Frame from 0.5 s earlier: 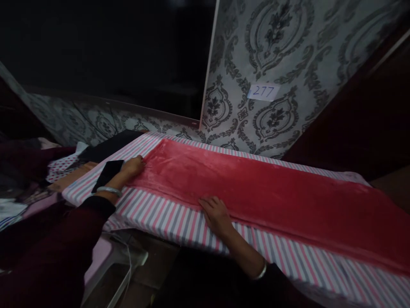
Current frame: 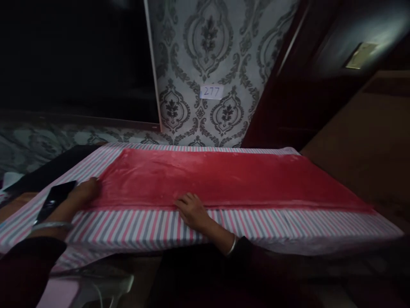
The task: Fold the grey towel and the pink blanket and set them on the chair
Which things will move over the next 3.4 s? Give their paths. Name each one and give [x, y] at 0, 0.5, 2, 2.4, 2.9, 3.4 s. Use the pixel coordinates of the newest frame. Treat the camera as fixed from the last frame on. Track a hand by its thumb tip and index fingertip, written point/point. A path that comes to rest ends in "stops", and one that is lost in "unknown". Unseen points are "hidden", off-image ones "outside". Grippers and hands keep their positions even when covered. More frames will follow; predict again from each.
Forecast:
pink plush blanket: [215, 178] [191, 172] [212, 168] [222, 167] [225, 166] [228, 167]
left hand: [97, 180]/[95, 182] [171, 181]/[173, 178] [218, 195]/[225, 193] [223, 192]/[231, 190] [228, 195]/[238, 193] [237, 181]/[241, 175]
right hand: [178, 208]/[172, 204] [279, 196]/[273, 190] [323, 199]/[314, 194] [340, 196]/[331, 189] [358, 192]/[354, 192] [328, 180]/[329, 174]

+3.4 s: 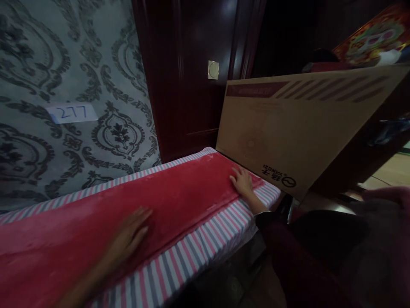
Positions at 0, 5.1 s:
pink plush blanket: [131, 212] [99, 255]
right hand: [234, 177]/[234, 170] outside

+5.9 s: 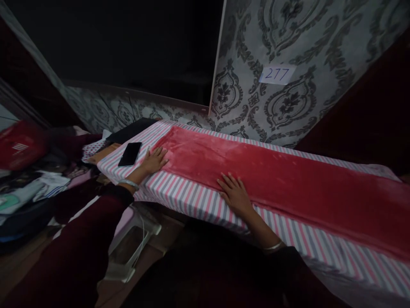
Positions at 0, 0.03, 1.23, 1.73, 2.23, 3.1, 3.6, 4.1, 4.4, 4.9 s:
pink plush blanket: [261, 175] [261, 176] [262, 173] [257, 176] [254, 175] [256, 175] [268, 176] [282, 177] [293, 178] [292, 177]
left hand: [166, 160]/[166, 151] [166, 159]/[166, 151] [187, 137]/[187, 132] unknown
right hand: [220, 191]/[216, 180] [220, 191]/[216, 180] [231, 177]/[231, 166] [258, 160]/[260, 152] unknown

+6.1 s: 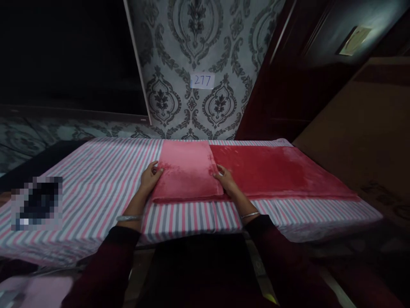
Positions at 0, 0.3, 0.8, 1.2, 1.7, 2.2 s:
left hand: [163, 169]/[159, 161] [165, 165]/[160, 157] [181, 175]/[179, 165] [181, 150]/[180, 145] [184, 154]/[179, 147] [181, 156]/[179, 152]
right hand: [212, 173]/[215, 164] [206, 163]/[208, 152] [196, 164]/[199, 156] [192, 146]/[193, 140] [193, 150]/[196, 146] [196, 159]/[198, 153]

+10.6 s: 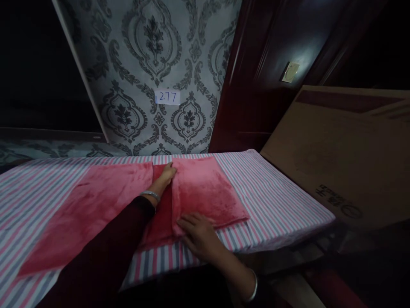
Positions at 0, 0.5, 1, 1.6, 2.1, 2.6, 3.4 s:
left hand: [177, 170]/[173, 162] [195, 193]/[192, 179] [194, 167]/[190, 159] [193, 174]/[187, 164] [196, 202]/[196, 186] [185, 223]/[188, 212] [186, 222]/[187, 209]
right hand: [181, 237]/[174, 223] [213, 205]/[215, 191] [207, 163]/[207, 156] [203, 167]/[205, 162] [218, 195]/[216, 184] [228, 219]/[225, 209] [221, 220]/[216, 211]

